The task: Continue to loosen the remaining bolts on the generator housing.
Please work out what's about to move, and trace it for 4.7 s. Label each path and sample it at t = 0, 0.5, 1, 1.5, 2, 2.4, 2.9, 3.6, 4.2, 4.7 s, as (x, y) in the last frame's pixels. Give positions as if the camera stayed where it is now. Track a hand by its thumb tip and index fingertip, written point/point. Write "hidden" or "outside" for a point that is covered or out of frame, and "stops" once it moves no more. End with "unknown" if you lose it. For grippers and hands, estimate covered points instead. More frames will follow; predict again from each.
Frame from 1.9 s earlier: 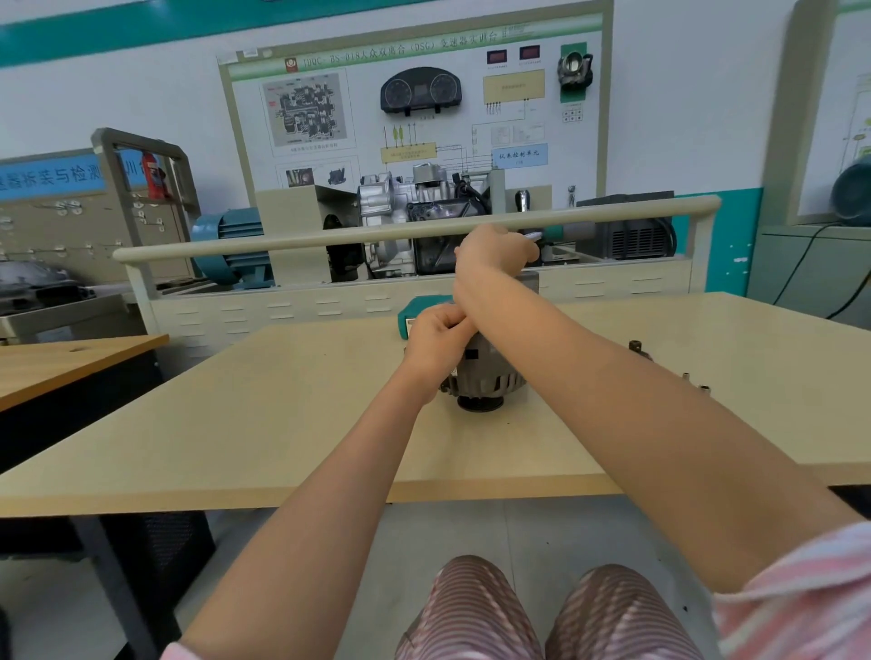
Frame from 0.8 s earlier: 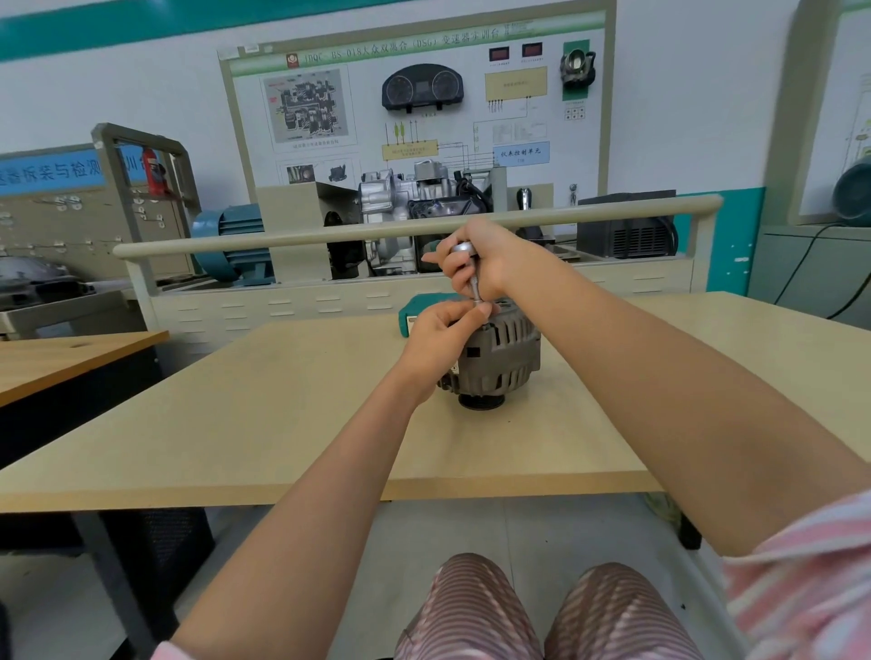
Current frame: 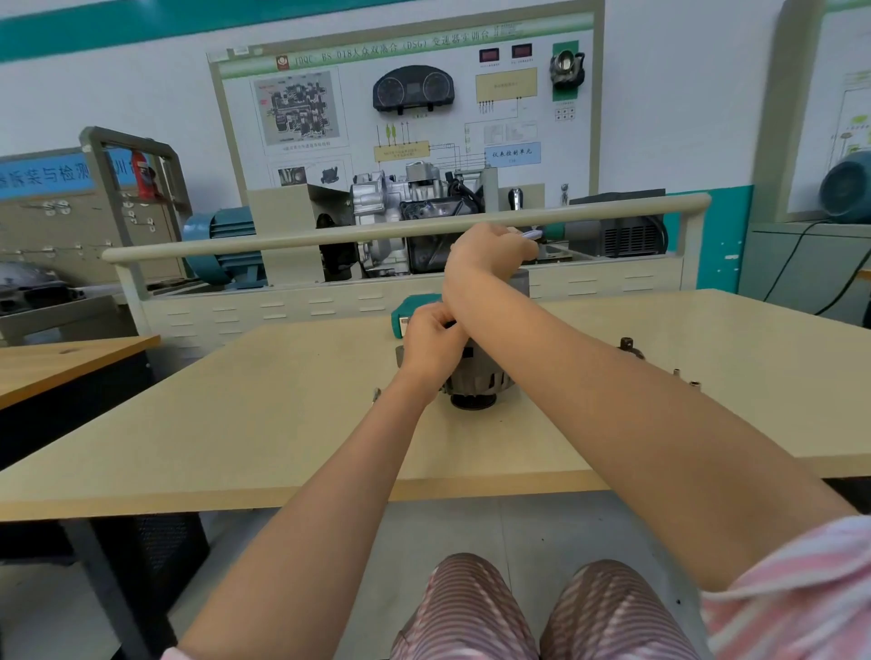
ratchet wrench with green-gray handle and socket extension: (524, 235) (468, 252) (465, 251) (525, 237) (473, 250) (467, 250) (527, 241) (466, 250) (462, 251) (529, 240)
left hand: (459, 331)/(468, 341) (481, 305)/(497, 308) (482, 306)/(496, 306) (471, 321)/(485, 330) (482, 308)/(496, 304) (481, 306)/(495, 304) (479, 312)/(492, 319) (482, 306)/(492, 307) (480, 310)/(488, 309) (477, 316)/(487, 320)
right hand: (491, 239)/(488, 244) (459, 246)/(453, 238) (450, 250)/(433, 243) (511, 234)/(501, 236) (475, 249)/(462, 238) (447, 251)/(421, 254) (500, 241)/(502, 235) (448, 250)/(425, 252) (460, 247)/(449, 240) (495, 238)/(503, 238)

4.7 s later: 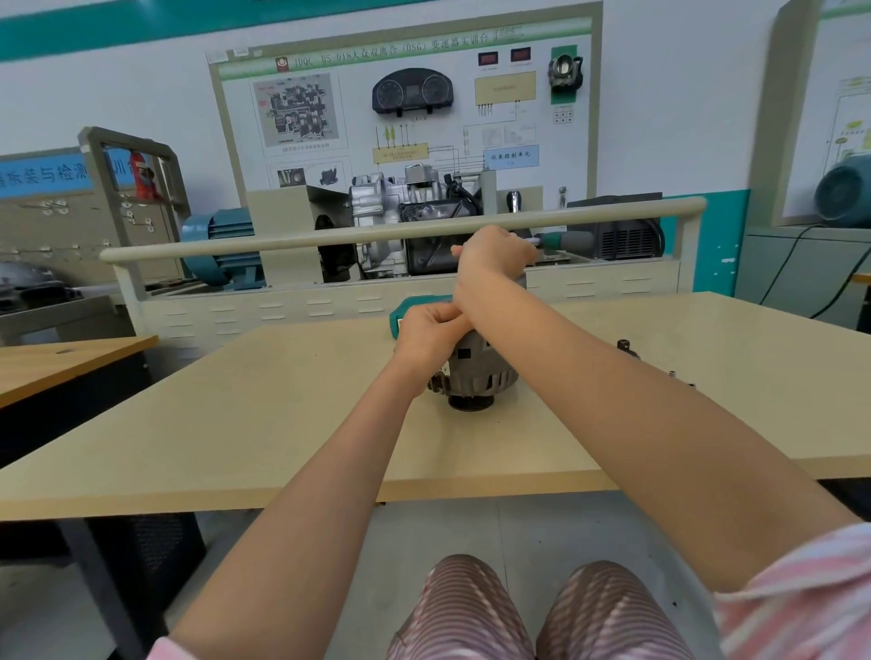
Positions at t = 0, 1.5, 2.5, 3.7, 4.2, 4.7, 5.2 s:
ratchet wrench with green-gray handle and socket extension: (527, 242) (524, 236) (462, 253) (466, 252) (457, 253) (458, 251) (527, 238)
left hand: (474, 317)/(485, 321) (460, 330)/(474, 336) (480, 303)/(493, 308) (483, 307)/(494, 311) (482, 306)/(494, 311) (481, 306)/(494, 312) (460, 330)/(469, 340)
right hand: (493, 240)/(501, 240) (496, 243)/(481, 238) (437, 254)/(417, 260) (463, 242)/(450, 241) (429, 257)/(404, 267) (460, 243)/(444, 244) (491, 236)/(495, 236)

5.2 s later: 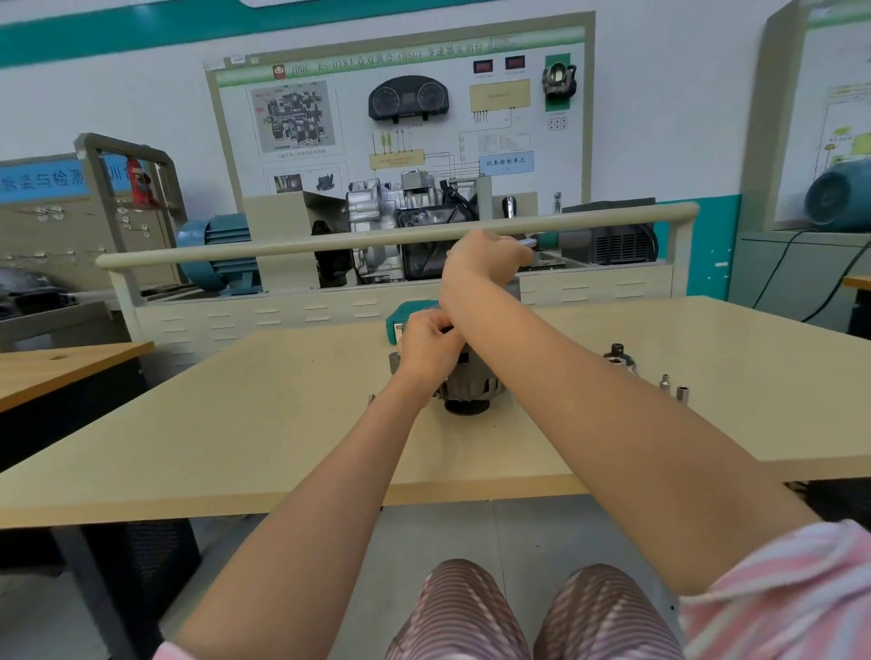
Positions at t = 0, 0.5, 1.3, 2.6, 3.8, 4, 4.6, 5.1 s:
ratchet wrench with green-gray handle and socket extension: (521, 244) (464, 255) (463, 258) (461, 255) (533, 246) (524, 243) (463, 257) (467, 257)
left hand: (455, 335)/(464, 345) (480, 310)/(490, 322) (482, 313)/(492, 321) (477, 310)/(493, 318) (462, 330)/(470, 345) (473, 319)/(487, 328) (479, 311)/(493, 317) (482, 313)/(492, 316)
right hand: (486, 242)/(490, 242) (469, 251)/(461, 246) (444, 258)/(430, 249) (460, 250)/(448, 247) (499, 241)/(496, 246) (485, 244)/(487, 247) (431, 259)/(406, 261) (449, 252)/(443, 245)

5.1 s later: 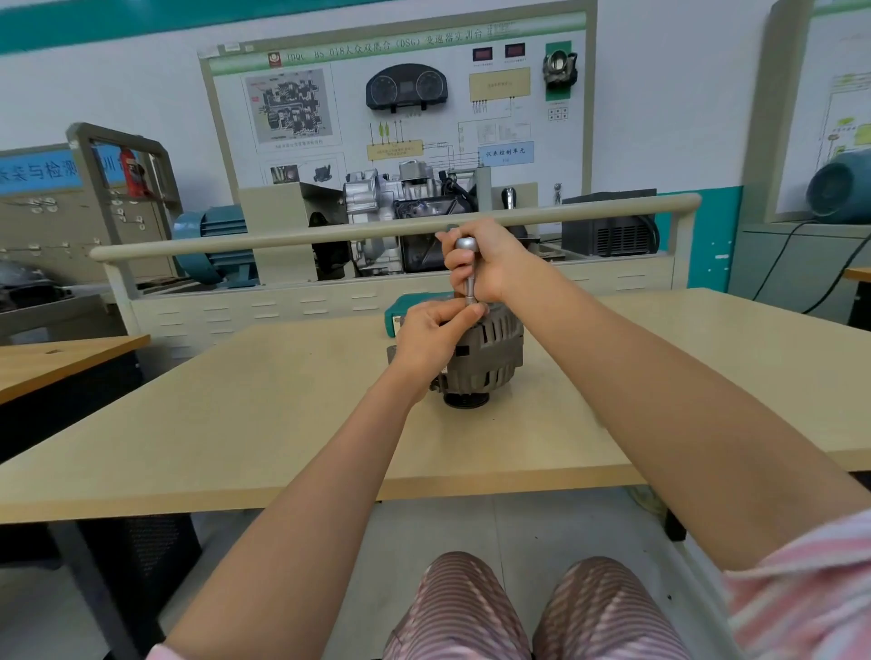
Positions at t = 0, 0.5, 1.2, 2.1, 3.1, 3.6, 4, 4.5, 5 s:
ratchet wrench with green-gray handle and socket extension: (467, 248) (487, 240) (460, 248) (473, 242) (461, 249) (463, 249) (526, 231) (463, 249) (461, 249)
left hand: (482, 305)/(492, 308) (472, 308)/(493, 320) (477, 303)/(484, 322) (473, 305)/(491, 308) (480, 301)/(492, 313) (479, 305)/(489, 307) (465, 320)/(483, 330) (483, 301)/(495, 311) (481, 301)/(493, 307)
right hand: (448, 243)/(441, 235) (484, 240)/(481, 230) (437, 248)/(413, 251) (476, 244)/(465, 232) (430, 249)/(405, 260) (454, 244)/(446, 238) unknown

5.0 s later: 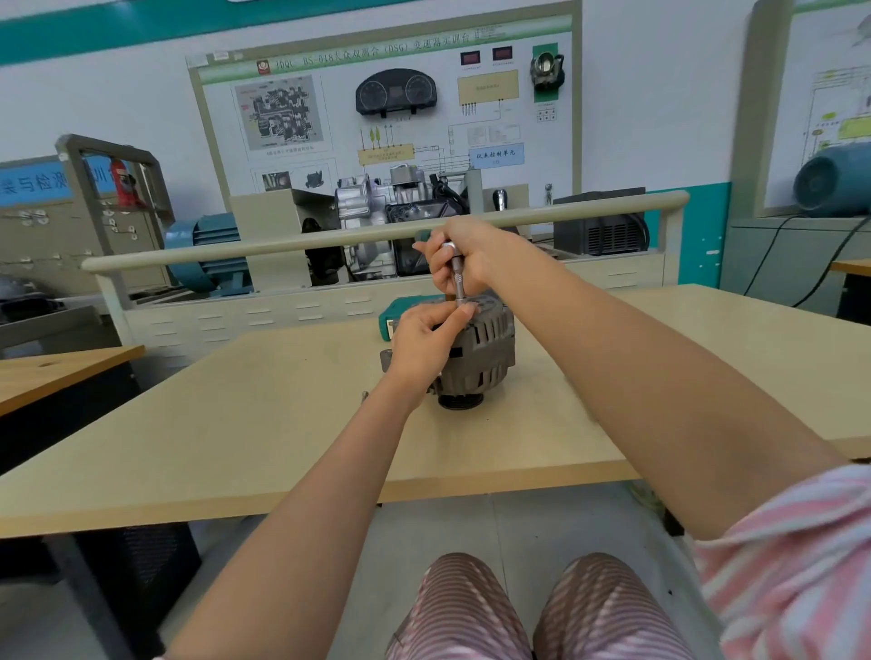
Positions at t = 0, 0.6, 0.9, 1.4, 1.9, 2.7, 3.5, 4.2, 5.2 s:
ratchet wrench with green-gray handle and socket extension: (450, 252) (508, 231) (510, 231) (453, 250) (453, 251) (454, 249) (453, 250) (456, 248) (500, 234)
left hand: (471, 303)/(484, 309) (450, 327)/(460, 340) (451, 327)/(464, 342) (473, 299)/(487, 307) (470, 303)/(482, 314) (468, 302)/(479, 323) (471, 303)/(482, 318) (470, 302)/(477, 323) (462, 313)/(479, 328)
right hand: (434, 246)/(415, 246) (476, 230)/(479, 233) (475, 228)/(475, 236) (428, 241)/(428, 238) (452, 238)/(441, 239) (458, 237)/(442, 240) (446, 240)/(436, 237) (460, 242)/(446, 237) (476, 238)/(467, 237)

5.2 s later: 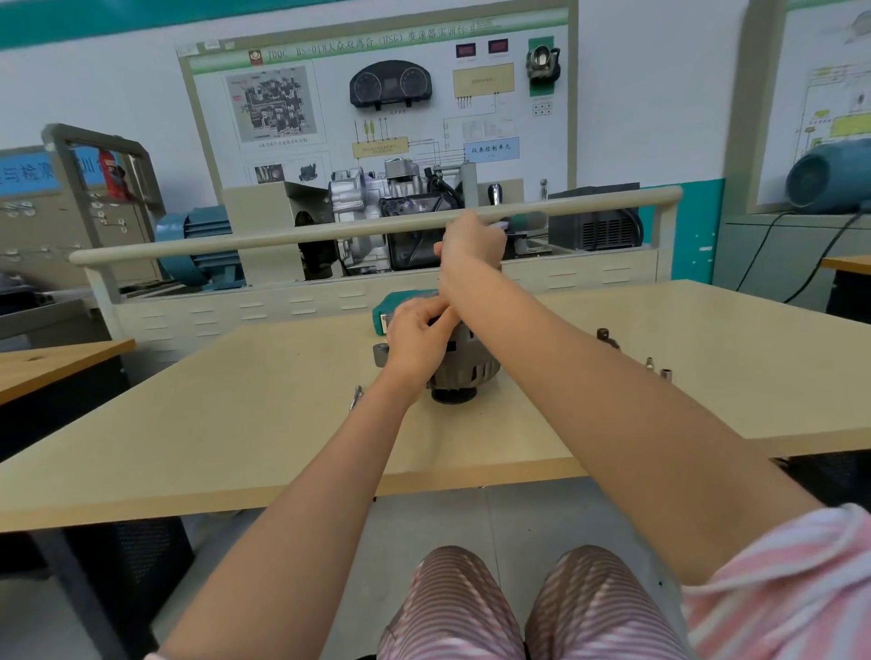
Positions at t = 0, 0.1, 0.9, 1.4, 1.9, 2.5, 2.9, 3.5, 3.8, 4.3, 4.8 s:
ratchet wrench with green-gray handle and socket extension: (494, 227) (506, 226) (446, 243) (453, 237) (443, 244) (486, 227) (484, 228) (447, 244) (449, 245) (447, 243) (485, 226)
left hand: (455, 308)/(472, 322) (450, 312)/(466, 324) (461, 295)/(474, 303) (461, 297)/(477, 310) (463, 296)/(477, 306) (458, 298)/(466, 319) (459, 300)/(470, 316) (461, 295)/(475, 308) (461, 294)/(473, 306) (459, 293)/(472, 300) (458, 300)/(475, 312)
right hand: (470, 231)/(460, 231) (475, 229)/(470, 227) (447, 234)/(431, 233) (454, 230)/(441, 230) (427, 245)/(404, 243) (465, 233)/(458, 224) (459, 234)/(447, 230) (448, 241)/(435, 232) (449, 238)/(436, 231) (437, 240)/(412, 228) (462, 229)/(455, 226)

